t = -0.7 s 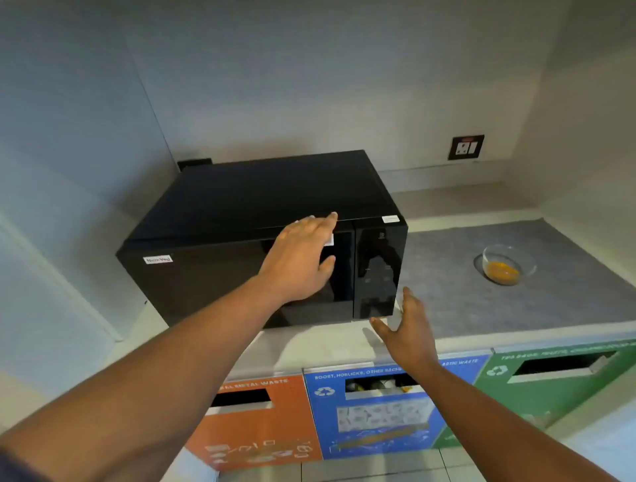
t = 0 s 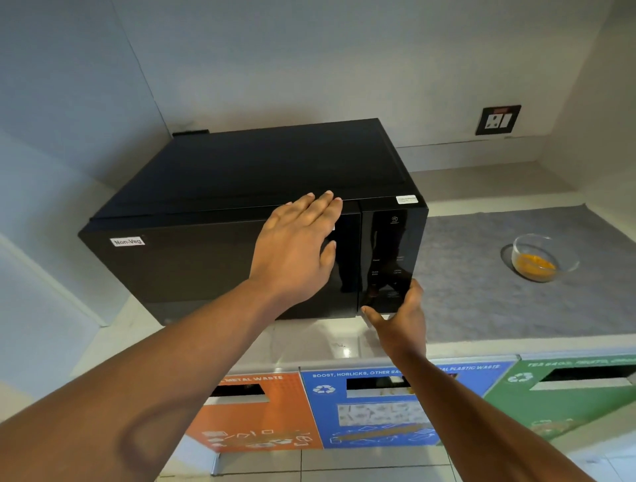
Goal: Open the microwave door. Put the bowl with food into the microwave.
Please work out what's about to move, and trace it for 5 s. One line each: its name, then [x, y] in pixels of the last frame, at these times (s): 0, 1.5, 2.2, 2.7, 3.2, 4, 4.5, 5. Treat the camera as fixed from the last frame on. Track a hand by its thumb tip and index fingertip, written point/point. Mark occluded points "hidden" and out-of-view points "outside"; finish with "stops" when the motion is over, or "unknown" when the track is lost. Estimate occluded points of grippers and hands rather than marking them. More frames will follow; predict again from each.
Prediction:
black microwave door: [234, 270] [230, 316] [189, 380] [148, 380] [110, 379] [112, 345] stops
left hand: [333, 237]/[335, 195] [293, 264]/[303, 308] [147, 342]/[95, 275] [87, 345]/[43, 273] [46, 338]/[28, 270] [223, 301]/[214, 239] [507, 251]/[510, 199] [518, 235]/[499, 233]
right hand: [363, 310]/[401, 278] [357, 276]/[362, 205] [315, 264]/[319, 194] [302, 272]/[308, 195] [302, 272]/[312, 198] [359, 282]/[376, 212] [540, 242]/[560, 199] [578, 254]/[579, 247]

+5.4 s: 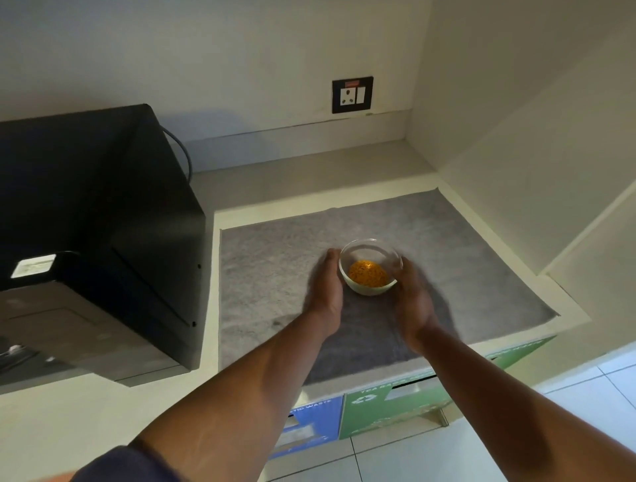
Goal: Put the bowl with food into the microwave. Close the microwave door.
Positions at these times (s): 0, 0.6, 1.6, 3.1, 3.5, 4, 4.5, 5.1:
black microwave door: outside outside outside outside outside outside [47, 404] [87, 323]
glass bowl with orange food: [370, 267] [308, 335] outside outside outside outside outside hidden
left hand: [336, 248]/[352, 256] [266, 321]/[281, 324] outside outside outside unknown
right hand: [394, 262]/[379, 259] [325, 355]/[315, 333] outside outside outside outside outside outside

